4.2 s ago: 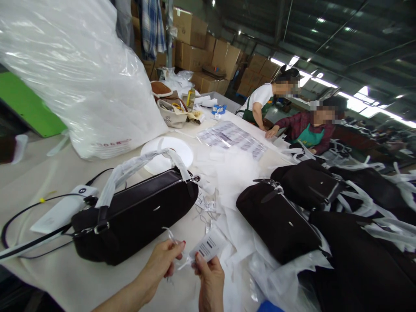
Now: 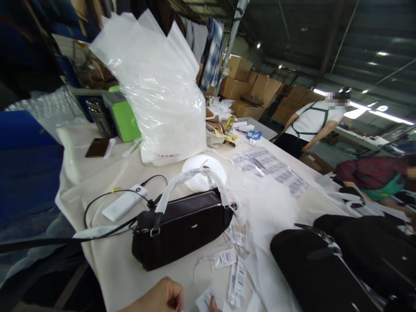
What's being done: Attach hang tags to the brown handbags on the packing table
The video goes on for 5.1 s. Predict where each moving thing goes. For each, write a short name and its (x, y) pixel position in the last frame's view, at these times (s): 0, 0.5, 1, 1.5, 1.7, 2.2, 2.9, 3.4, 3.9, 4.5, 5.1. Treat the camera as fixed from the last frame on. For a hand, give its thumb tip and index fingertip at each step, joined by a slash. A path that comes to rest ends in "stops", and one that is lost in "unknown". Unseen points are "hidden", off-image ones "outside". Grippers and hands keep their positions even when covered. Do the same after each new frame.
dark brown handbag with wrapped handles: (183, 229) (183, 229) (187, 223) (185, 223) (185, 222) (187, 220) (186, 220) (185, 221) (183, 219) stops
white barcode hang tag with string: (209, 301) hidden hidden hidden hidden hidden hidden hidden hidden (143, 260) (152, 251)
left hand: outside (162, 301)/(166, 302) (148, 224)/(155, 228) (154, 221)/(159, 224) (147, 229)/(159, 229) (153, 227)/(153, 238) (153, 228)/(157, 237) (153, 228)/(155, 238) (142, 236)/(144, 244) (129, 264)/(132, 280) (142, 246)/(141, 254)

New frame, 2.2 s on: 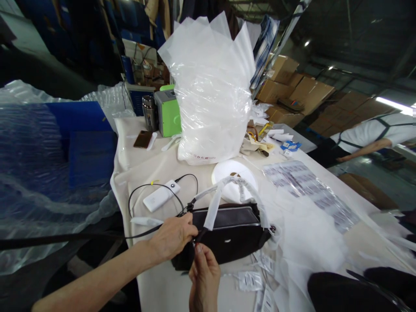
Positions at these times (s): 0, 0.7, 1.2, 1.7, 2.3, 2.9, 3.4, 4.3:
white barcode hang tag with string: hidden hidden hidden hidden (182, 266) (189, 258) (189, 264) (181, 271)
left hand: (190, 232)/(189, 243) (190, 233)/(192, 243) (189, 232)/(191, 243) (180, 239)/(182, 247) (170, 266)/(171, 284) (183, 251)/(179, 258) (177, 250)/(174, 252) (162, 308)/(174, 299)
right hand: (200, 245)/(194, 248) (200, 244)/(196, 249) (199, 245)/(197, 248) (194, 254)/(195, 248) (185, 252)/(182, 263) (193, 256)/(191, 260) (190, 265)/(195, 272) (181, 275)/(182, 275)

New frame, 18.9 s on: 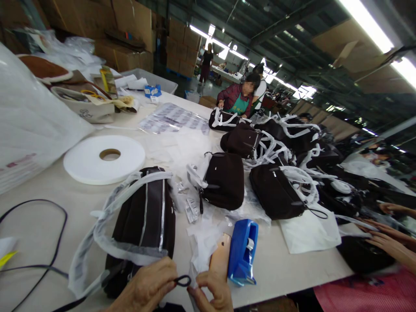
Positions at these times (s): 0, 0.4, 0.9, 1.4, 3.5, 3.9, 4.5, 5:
dark brown handbag with wrapped handles: (142, 232) (145, 229) (144, 228) (144, 228) (136, 239) (137, 241) stops
white tissue sleeve: (196, 288) (201, 296) (194, 300) (198, 293) hidden outside outside outside
left hand: (172, 281)/(176, 290) (176, 283)/(175, 296) (174, 284)/(177, 295) (172, 284)/(177, 292) (143, 291)/(157, 297) (145, 293)/(165, 290) (147, 294)/(158, 298) outside
right hand: (194, 287)/(193, 291) (211, 292)/(202, 286) (196, 294)/(193, 294) (197, 286)/(197, 279) unknown

